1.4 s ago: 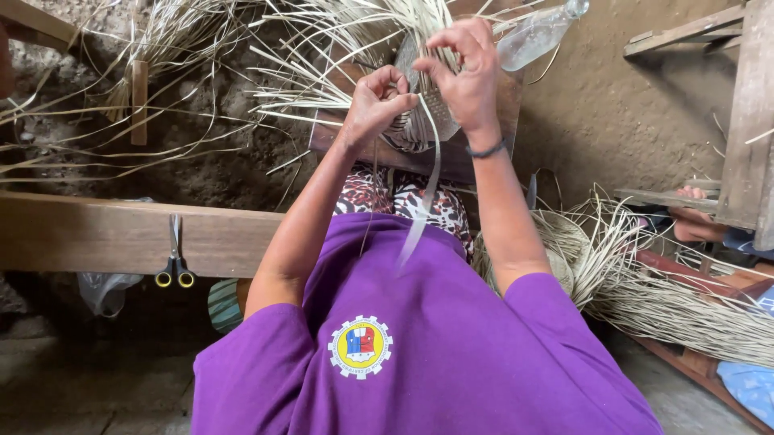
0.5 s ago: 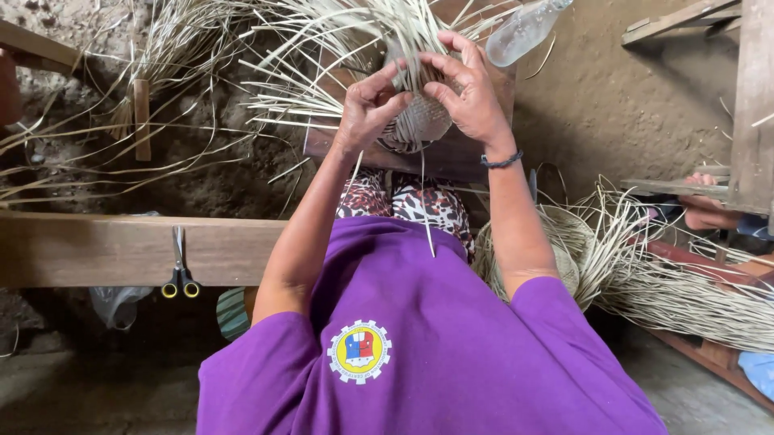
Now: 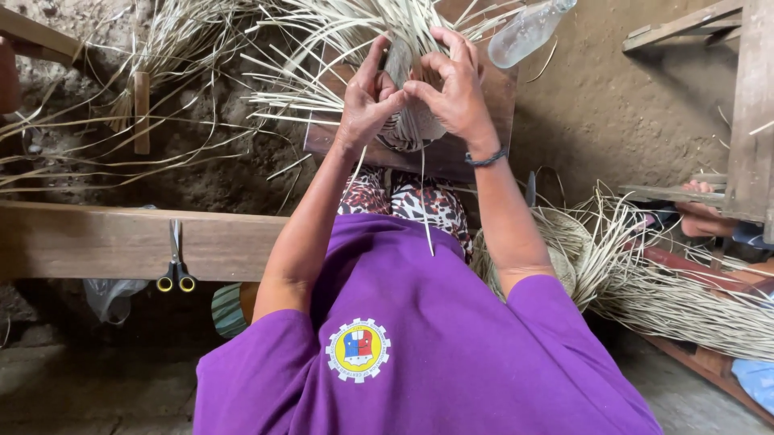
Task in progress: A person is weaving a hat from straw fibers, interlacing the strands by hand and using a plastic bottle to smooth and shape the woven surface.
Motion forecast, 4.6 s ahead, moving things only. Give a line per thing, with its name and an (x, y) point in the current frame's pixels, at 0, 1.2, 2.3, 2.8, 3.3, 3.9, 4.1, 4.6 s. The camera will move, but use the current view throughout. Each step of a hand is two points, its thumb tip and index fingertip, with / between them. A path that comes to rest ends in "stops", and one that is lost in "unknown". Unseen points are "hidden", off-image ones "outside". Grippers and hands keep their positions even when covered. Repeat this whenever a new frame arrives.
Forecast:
left hand: (409, 89)/(381, 34) (414, 89)/(404, 53) (411, 84)/(401, 55) (420, 87)/(400, 55) (420, 87)/(426, 63) (419, 88)/(411, 56) (421, 87)/(410, 53) (424, 81)/(410, 48)
right hand: (403, 85)/(417, 72) (418, 79)/(418, 67) (424, 81)/(428, 76) (429, 34)/(422, 36) (430, 85)/(431, 51) (426, 77)/(430, 75) (435, 69)/(440, 62) (438, 93)/(433, 86)

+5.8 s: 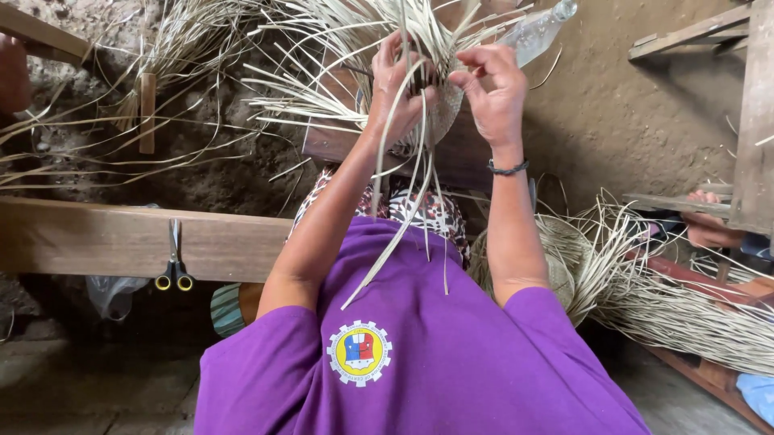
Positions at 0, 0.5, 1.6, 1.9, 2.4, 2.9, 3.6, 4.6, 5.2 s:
left hand: (436, 85)/(430, 67) (436, 84)/(429, 57) (431, 88)/(436, 68) (435, 83)/(429, 51) outside/(366, 0) (420, 89)/(391, 104) (419, 86)/(388, 102) (401, 90)/(387, 101) (399, 99)/(386, 107)
right hand: (450, 72)/(457, 59) (452, 92)/(447, 90) (473, 105)/(476, 109) (455, 115)/(444, 114) (424, 124)/(420, 122) (444, 69)/(443, 68) (442, 75)/(444, 82) (447, 94)/(435, 106) (425, 80)/(419, 97)

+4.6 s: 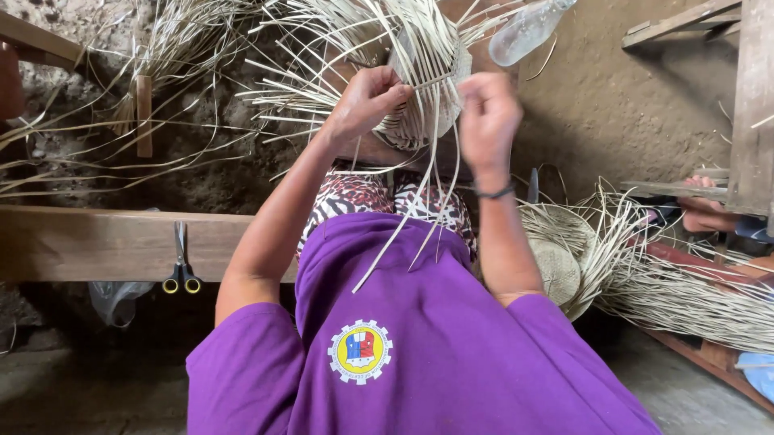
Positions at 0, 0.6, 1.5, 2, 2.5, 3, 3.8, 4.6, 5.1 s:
left hand: (410, 87)/(397, 99) (407, 96)/(394, 104) (405, 90)/(394, 94) (400, 94)/(407, 90) (415, 89)/(398, 85) (415, 90)/(412, 69) (421, 88)/(402, 67) (429, 82)/(424, 73) (424, 82)/(427, 73)
right hand: (460, 89)/(446, 102) (435, 76)/(429, 94) (374, 16)/outside (407, 96)/(412, 73) (430, 106)/(420, 104) (417, 91)/(412, 42) (416, 66)/(420, 60) (438, 75)/(434, 59) (422, 84)/(430, 70)

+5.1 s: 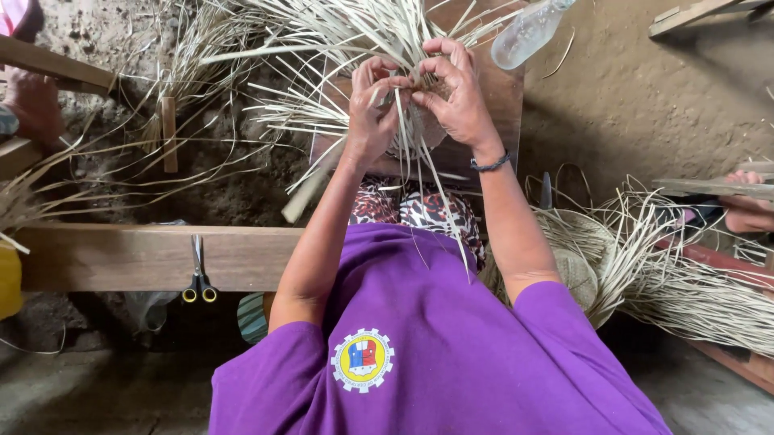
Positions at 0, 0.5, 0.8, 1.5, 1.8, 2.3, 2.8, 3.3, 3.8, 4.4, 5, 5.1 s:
left hand: (409, 90)/(412, 81) (408, 90)/(400, 82) (415, 90)/(396, 47) (411, 89)/(404, 78) (420, 88)/(390, 42) (418, 87)/(420, 81) (420, 86)/(398, 41) (425, 81)/(426, 77) (426, 86)/(421, 67) (423, 78)/(421, 73) (425, 75)/(417, 61) (411, 56)/(398, 46)
right hand: (408, 92)/(414, 79) (425, 94)/(422, 90) (416, 60)/(415, 58) (429, 104)/(425, 92) (419, 45)/(417, 45) (418, 81)/(420, 68) (420, 56)/(421, 56) (430, 73)/(428, 60) (433, 63)/(437, 62) (422, 49)/(425, 56) (461, 106)/(441, 114) (452, 123)/(441, 133)

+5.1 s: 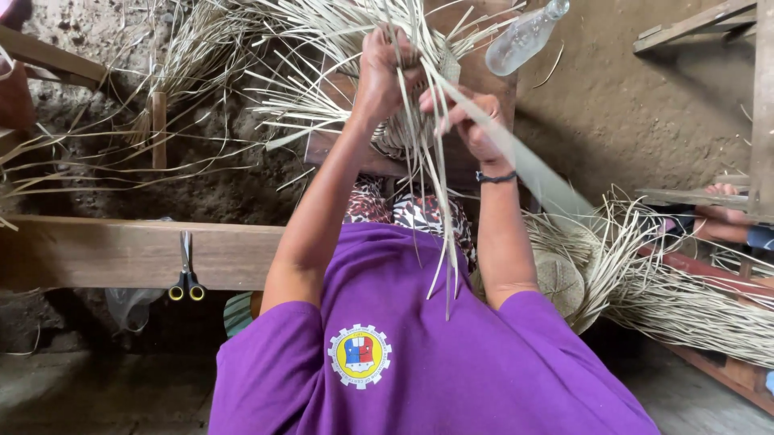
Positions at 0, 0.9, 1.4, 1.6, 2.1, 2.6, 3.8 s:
partly woven straw hat: (416, 85) (410, 85) (400, 86) (395, 85) (399, 87) stops
left hand: (412, 58)/(400, 48) (398, 97)/(378, 99) (391, 92)/(375, 99) (392, 91)/(376, 101) (372, 86)/(368, 92) (392, 85)/(374, 96) (390, 97)/(379, 106)
right hand: (452, 123)/(442, 133) (434, 76)/(438, 69) (435, 71)/(436, 76) (426, 68)/(433, 83) (303, 132)/(314, 134) (317, 167)/(317, 160) (441, 102)/(448, 76)

